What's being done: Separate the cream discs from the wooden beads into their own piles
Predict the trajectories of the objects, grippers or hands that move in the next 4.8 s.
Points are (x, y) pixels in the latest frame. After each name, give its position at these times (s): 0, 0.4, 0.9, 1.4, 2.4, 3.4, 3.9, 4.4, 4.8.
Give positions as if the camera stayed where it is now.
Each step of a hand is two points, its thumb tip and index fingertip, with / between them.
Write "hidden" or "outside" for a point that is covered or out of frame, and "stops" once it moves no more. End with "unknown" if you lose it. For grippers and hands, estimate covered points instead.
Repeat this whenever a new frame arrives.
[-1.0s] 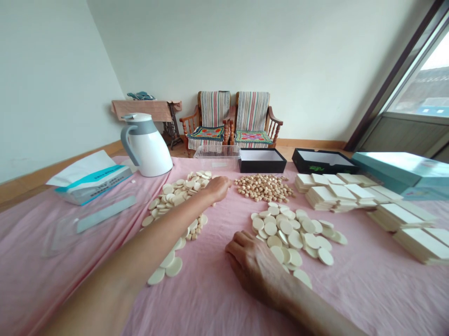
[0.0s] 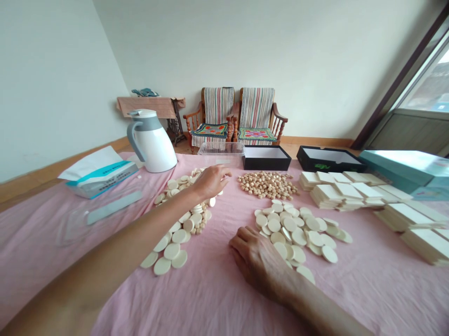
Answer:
cream wooden disc: hidden (213, 202) (213, 202) (213, 202) (213, 202) (215, 205) (216, 206) (233, 213) (252, 234)
small wooden bead: hidden hidden hidden hidden (220, 209) (220, 209) (220, 209) (225, 207) (228, 205)
left hand: (227, 179)/(232, 178) (194, 212)/(204, 209) (191, 206)/(198, 203) (190, 206)/(189, 201) (186, 200)/(194, 200) (220, 205)/(226, 203) (211, 200)/(217, 201) (225, 209)/(228, 211) (221, 207)/(228, 210)
right hand: (237, 249)/(237, 260) (236, 250)/(237, 261) (247, 234)/(243, 243) (276, 207)/(271, 209) stops

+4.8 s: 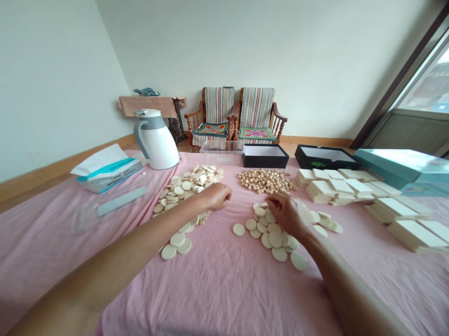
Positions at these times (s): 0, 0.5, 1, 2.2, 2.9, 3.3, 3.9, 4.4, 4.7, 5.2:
small wooden bead: (229, 199) (243, 165) hidden hidden hidden hidden hidden hidden hidden hidden
left hand: (222, 201)/(229, 203) (243, 169)/(245, 167) (174, 176)/(177, 175) (160, 189)/(163, 189) (159, 188)/(163, 188) (172, 188)/(178, 185) (228, 218)/(233, 210) (212, 208)/(215, 207) (214, 207)/(216, 207) (208, 200)/(212, 199)
right hand: (270, 202)/(267, 205) (270, 202)/(266, 206) (241, 216)/(235, 212) (193, 211)/(187, 204) (171, 213)/(167, 210) (240, 202)/(239, 200) (281, 198)/(281, 206) (242, 205)/(239, 205) (244, 199)/(241, 200) (245, 190)/(242, 190)

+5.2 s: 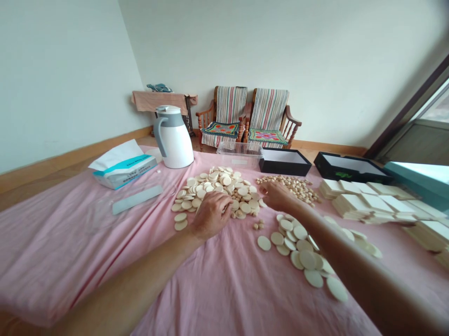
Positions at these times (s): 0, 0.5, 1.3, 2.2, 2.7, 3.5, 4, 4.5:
left hand: (230, 206)/(235, 205) (229, 203)/(234, 191) (232, 207)/(235, 197) (228, 200)/(229, 195) (221, 195)/(223, 192) (218, 196)/(221, 193) stops
right hand: (268, 198)/(263, 196) (239, 200)/(231, 194) (249, 190)/(246, 186) (264, 190)/(261, 189) (255, 195)/(249, 193) (274, 190)/(268, 189) (267, 219)/(260, 219) (284, 188)/(277, 186)

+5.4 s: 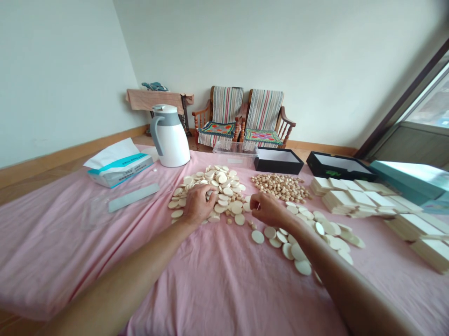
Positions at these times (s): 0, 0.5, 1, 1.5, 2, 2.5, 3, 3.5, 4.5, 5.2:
cream wooden disc: (249, 199) (249, 199) (249, 199) (249, 199) (249, 199) (251, 202) (281, 211) hidden hidden hidden
small wooden bead: (254, 226) (254, 226) (263, 198) hidden hidden hidden hidden hidden hidden hidden
small wooden bead: (250, 222) (250, 222) (250, 222) (248, 224) (259, 193) hidden hidden hidden hidden hidden
right hand: (259, 210)/(255, 211) (261, 212)/(260, 213) (269, 205)/(263, 203) (250, 225)/(247, 223) (264, 196)/(256, 192) (255, 205)/(246, 202) (275, 219)/(269, 221) (255, 212)/(246, 205) (245, 214)/(239, 212) (238, 225)/(236, 218)

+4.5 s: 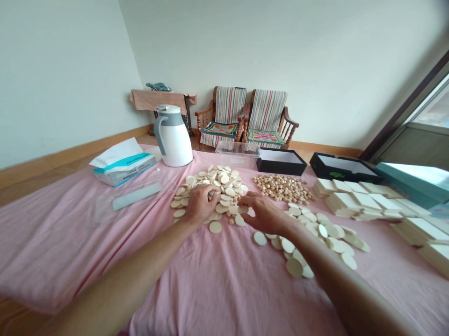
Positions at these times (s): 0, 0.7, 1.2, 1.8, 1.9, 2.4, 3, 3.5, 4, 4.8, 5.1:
cream wooden disc: (240, 220) (240, 221) (264, 231) (270, 233) stops
right hand: (247, 215)/(241, 213) (240, 226)/(238, 218) (271, 237)/(259, 233) (250, 210)/(247, 211) (261, 203)/(257, 203) (264, 193)/(257, 194) (250, 202)/(246, 202) (279, 186)/(275, 185) (252, 202)/(243, 202) (250, 201)/(240, 201) (250, 203)/(243, 206)

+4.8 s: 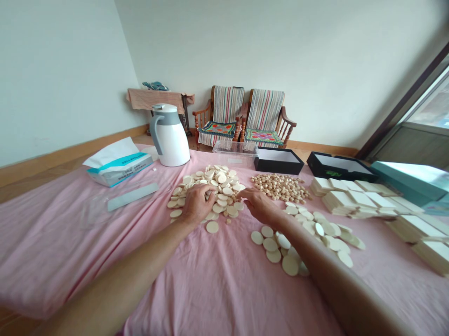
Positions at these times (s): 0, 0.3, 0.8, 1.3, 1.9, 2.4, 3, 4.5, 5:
small wooden bead: (229, 220) (229, 220) (229, 220) (229, 220) (265, 189) hidden hidden hidden hidden
right hand: (247, 201)/(237, 200) (247, 203)/(241, 205) (281, 188)/(275, 184) (233, 220)/(229, 220) (267, 193)/(265, 194) (247, 208)/(230, 201) (273, 191)/(265, 191) (235, 176)/(235, 174) (222, 178)/(221, 181)

